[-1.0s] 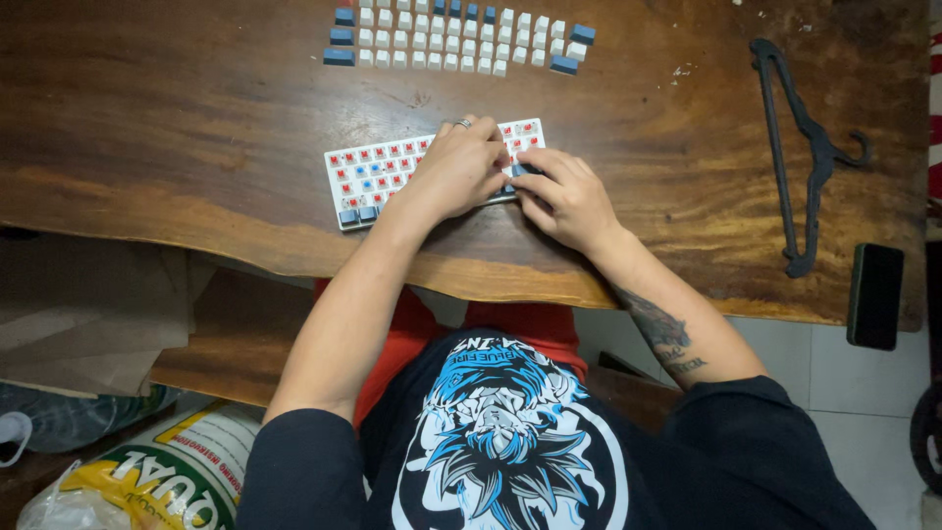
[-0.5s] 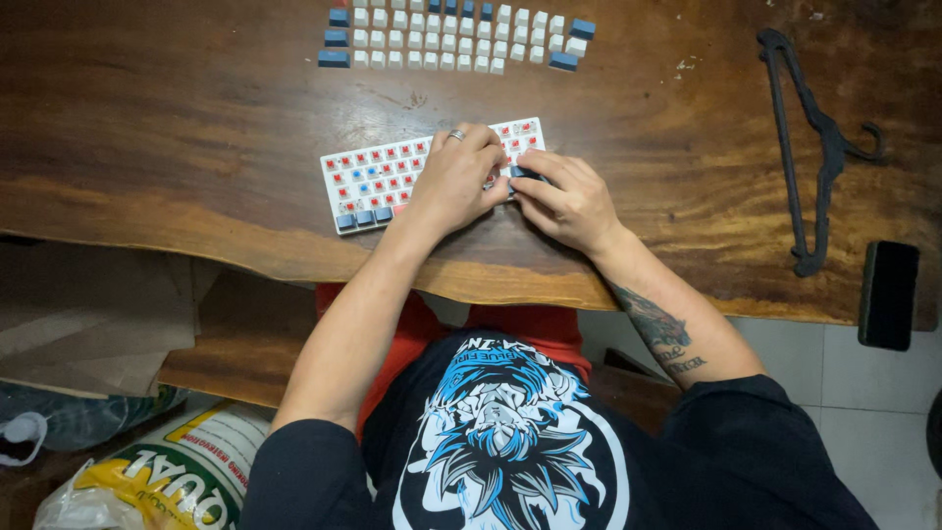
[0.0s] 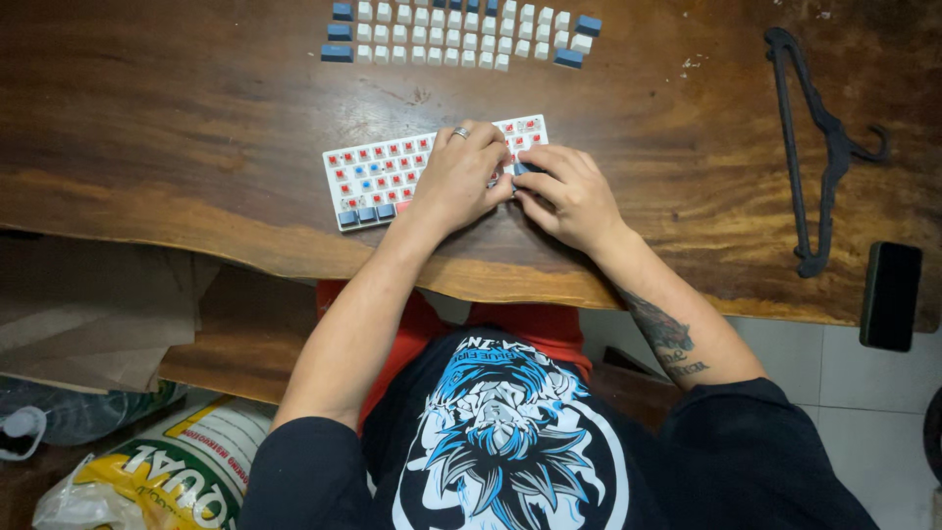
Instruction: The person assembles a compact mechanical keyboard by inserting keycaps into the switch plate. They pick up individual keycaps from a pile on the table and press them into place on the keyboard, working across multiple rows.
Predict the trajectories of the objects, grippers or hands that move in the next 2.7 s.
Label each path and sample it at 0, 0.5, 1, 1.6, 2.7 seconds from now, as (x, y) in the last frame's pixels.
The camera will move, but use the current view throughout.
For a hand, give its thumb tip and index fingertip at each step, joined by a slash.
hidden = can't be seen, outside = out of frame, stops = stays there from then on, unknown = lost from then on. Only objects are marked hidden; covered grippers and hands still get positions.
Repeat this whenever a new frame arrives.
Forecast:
small white keycap: (542, 52) (542, 52) (542, 52) (542, 52) (520, 91)
left hand: (507, 177)/(501, 165) (508, 178)/(501, 163) (498, 207)/(477, 129) (497, 199)/(477, 128) (498, 195)/(475, 127)
right hand: (523, 197)/(523, 180) (522, 193)/(524, 179) (515, 186)/(508, 163) (513, 183)/(510, 163) (518, 93)/(525, 86)

